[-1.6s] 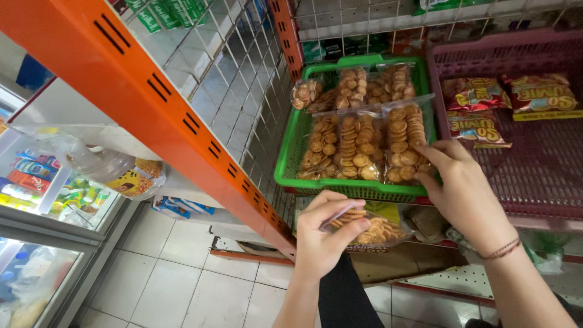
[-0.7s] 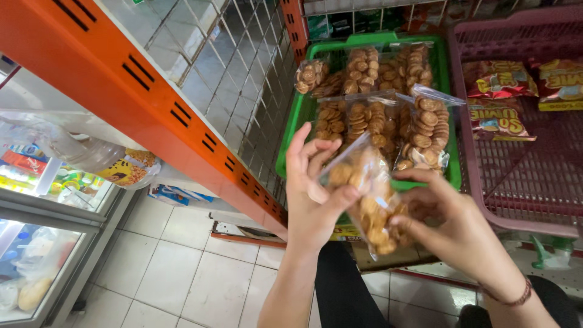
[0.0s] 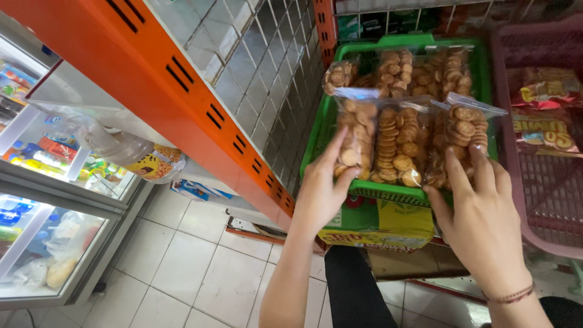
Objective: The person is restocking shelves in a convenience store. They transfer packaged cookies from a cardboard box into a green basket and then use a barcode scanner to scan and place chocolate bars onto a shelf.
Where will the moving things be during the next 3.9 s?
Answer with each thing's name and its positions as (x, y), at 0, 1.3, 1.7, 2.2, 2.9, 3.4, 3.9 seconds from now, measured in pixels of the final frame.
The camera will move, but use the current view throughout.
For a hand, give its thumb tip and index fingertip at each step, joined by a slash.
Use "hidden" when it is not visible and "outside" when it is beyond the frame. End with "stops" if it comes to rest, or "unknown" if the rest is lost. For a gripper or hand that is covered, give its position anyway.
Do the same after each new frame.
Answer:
clear bag of round cookies: (353, 137) (338, 122) stops
left hand: (362, 169)/(347, 125) (520, 324)/(537, 309) outside outside outside outside outside
right hand: (429, 189)/(452, 148) outside/(546, 317) outside outside outside outside outside

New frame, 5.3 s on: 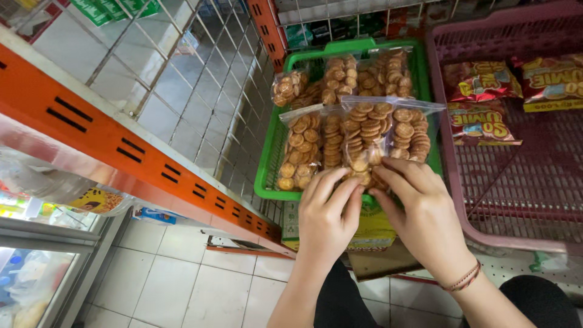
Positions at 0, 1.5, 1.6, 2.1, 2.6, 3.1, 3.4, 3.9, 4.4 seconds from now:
left hand: (359, 189)/(356, 179) outside outside outside outside outside outside outside outside
right hand: (376, 193)/(378, 166) outside outside outside outside outside outside outside outside

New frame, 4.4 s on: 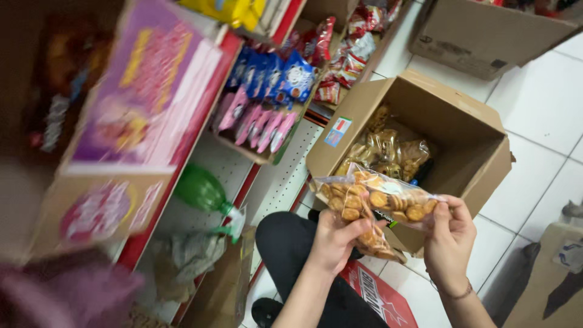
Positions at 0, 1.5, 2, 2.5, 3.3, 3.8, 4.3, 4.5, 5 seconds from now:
clear bag of round cookies: (357, 219) outside outside outside outside outside outside outside outside
clear bag of round cookies: (394, 196) outside outside outside outside stops
left hand: (365, 224)/(364, 201) outside outside outside outside outside outside outside outside
right hand: (443, 206)/(435, 203) outside outside outside outside outside outside outside outside

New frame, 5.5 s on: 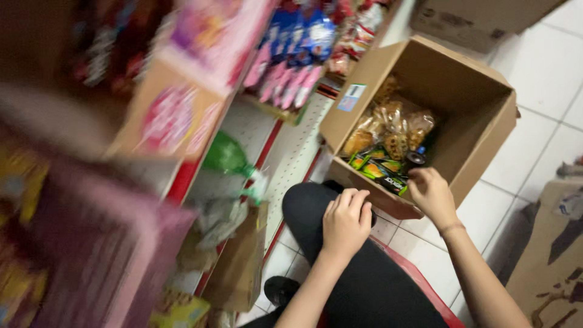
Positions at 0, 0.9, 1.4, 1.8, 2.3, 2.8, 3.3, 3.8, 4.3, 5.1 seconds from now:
clear bag of round cookies: hidden hidden hidden hidden hidden (419, 105) (398, 139) (325, 262) outside outside
left hand: (369, 204)/(367, 193) (374, 122)/(372, 117) (374, 115)/(372, 109) (372, 115)/(371, 109) (370, 115)/(369, 108) (367, 131)/(366, 124) (362, 157)/(357, 147) (282, 270)/(283, 257) outside outside
right hand: (410, 182)/(412, 174) (383, 89)/(392, 80) (379, 108)/(381, 93) (400, 96)/(407, 85) (413, 99)/(412, 99) (423, 102)/(428, 94) (429, 147)/(424, 133) (360, 256)/(340, 237) outside outside

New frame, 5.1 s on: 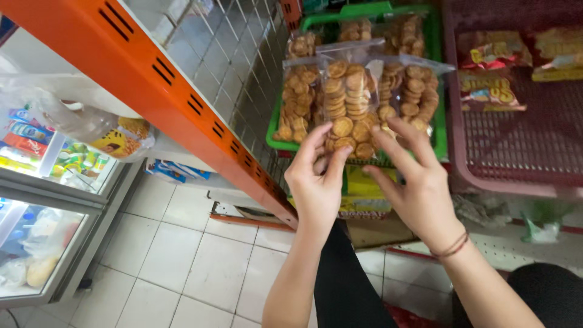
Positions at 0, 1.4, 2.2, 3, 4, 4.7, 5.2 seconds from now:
left hand: (349, 147)/(333, 123) (443, 234)/(450, 213) outside outside outside outside outside
right hand: (372, 168)/(379, 130) (470, 253)/(481, 237) outside outside outside outside outside

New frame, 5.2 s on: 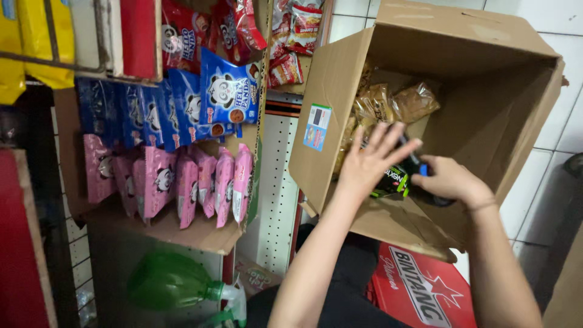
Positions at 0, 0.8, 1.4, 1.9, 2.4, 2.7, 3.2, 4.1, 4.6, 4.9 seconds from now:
black barcode scanner: (419, 169) (366, 249) outside outside outside outside outside outside hidden hidden
black and green Nextar bar: (390, 182) (377, 196) (396, 242) outside outside outside outside hidden hidden hidden
left hand: (380, 157)/(412, 138) (358, 315)/(347, 272) outside outside outside outside unknown
right hand: (412, 182)/(415, 168) (367, 189)/(372, 175) (400, 250)/(398, 231) outside outside outside outside unknown

